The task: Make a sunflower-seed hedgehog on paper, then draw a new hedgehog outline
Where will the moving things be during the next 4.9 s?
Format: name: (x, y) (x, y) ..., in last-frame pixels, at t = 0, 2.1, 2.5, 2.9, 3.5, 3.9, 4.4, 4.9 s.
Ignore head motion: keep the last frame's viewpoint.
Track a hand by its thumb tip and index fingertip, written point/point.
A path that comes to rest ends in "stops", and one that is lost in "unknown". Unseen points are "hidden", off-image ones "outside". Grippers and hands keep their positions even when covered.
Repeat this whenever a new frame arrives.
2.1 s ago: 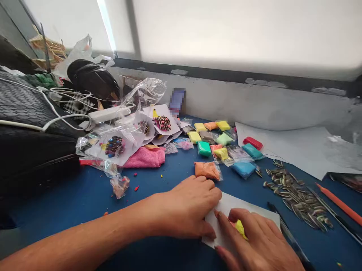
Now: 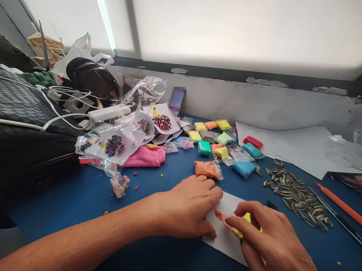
white paper with yellow clay hedgehog: (238, 228) (238, 228) (238, 228) (238, 228) (241, 222) (244, 231) (244, 231) (251, 237)
left hand: (214, 239)/(214, 210) (212, 237)/(212, 212) (212, 238)/(212, 212) (212, 238)/(212, 212) (211, 238)/(214, 208) (207, 191)/(219, 191) (232, 208)/(239, 192) outside/(268, 211)
right hand: (240, 231)/(222, 214) (235, 237)/(215, 217) (241, 233)/(217, 211) (239, 234)/(217, 212) (240, 233)/(216, 211) (257, 225)/(242, 210) (281, 219)/(274, 223) (314, 232)/(293, 224)

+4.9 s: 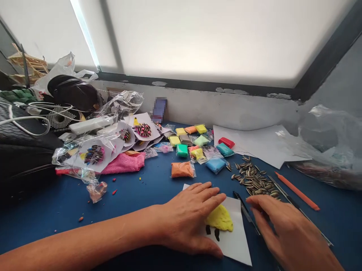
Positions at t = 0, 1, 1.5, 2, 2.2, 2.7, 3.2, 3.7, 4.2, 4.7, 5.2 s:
striped sunflower seed: hidden hidden hidden (233, 195) (218, 216) (205, 206) (203, 204) (202, 205) (202, 206) stops
left hand: (221, 262)/(228, 197) (214, 256)/(223, 199) (212, 261)/(221, 199) (207, 257)/(214, 199) (208, 262)/(215, 199) (206, 261)/(217, 200) (204, 259)/(215, 198) (204, 257)/(216, 198) (204, 258)/(216, 198) (206, 256)/(215, 196) (204, 254)/(214, 196)
right hand: (256, 206)/(246, 203) (252, 206)/(255, 219) (247, 189)/(249, 195) (234, 196)/(237, 208) (222, 214)/(224, 224) (213, 205)/(206, 208) (209, 201)/(206, 209) (208, 204)/(204, 208) (207, 205)/(204, 212) (229, 184)/(227, 183) (224, 167)/(226, 160)

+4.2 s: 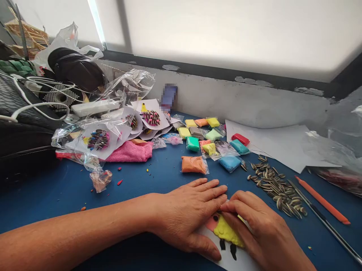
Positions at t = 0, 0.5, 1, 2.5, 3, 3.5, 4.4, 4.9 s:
striped sunflower seed: hidden (243, 167) (242, 166) (223, 209) stops
striped sunflower seed: hidden hidden hidden hidden hidden (249, 178) (235, 207) (229, 207)
right hand: (225, 208)/(220, 215) (251, 187)/(245, 185) (237, 167)/(240, 159) (231, 209)/(219, 209) (229, 211)/(218, 212) (255, 181)/(249, 181) (241, 213)/(234, 214) (237, 209)/(231, 213)

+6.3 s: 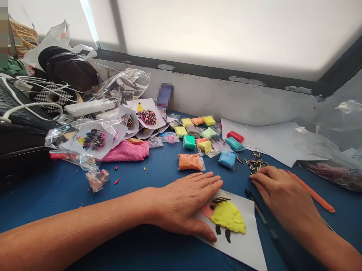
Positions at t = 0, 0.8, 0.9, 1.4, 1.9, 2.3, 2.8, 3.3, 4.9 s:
striped sunflower seed: (252, 176) (229, 215) (224, 212) (218, 208) stops
left hand: (218, 250)/(224, 185) (215, 256)/(225, 191) (215, 256)/(227, 194) (216, 253)/(226, 194) (214, 253)/(225, 193) (216, 254)/(226, 192) (223, 257)/(227, 191) (218, 253)/(226, 185) (217, 248)/(223, 190)
right hand: (253, 177)/(250, 180) (234, 216)/(228, 220) (232, 215)/(224, 219) (230, 211)/(221, 215) (232, 213)/(219, 215) (241, 209)/(227, 209) (263, 180)/(257, 182) (260, 181)/(256, 185) unknown

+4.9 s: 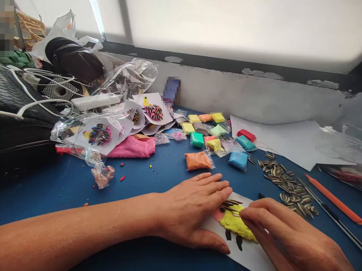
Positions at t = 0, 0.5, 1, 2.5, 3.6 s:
left hand: (230, 258)/(235, 193) (226, 258)/(236, 194) (228, 261)/(235, 195) (239, 270)/(237, 195) (223, 250)/(231, 192)

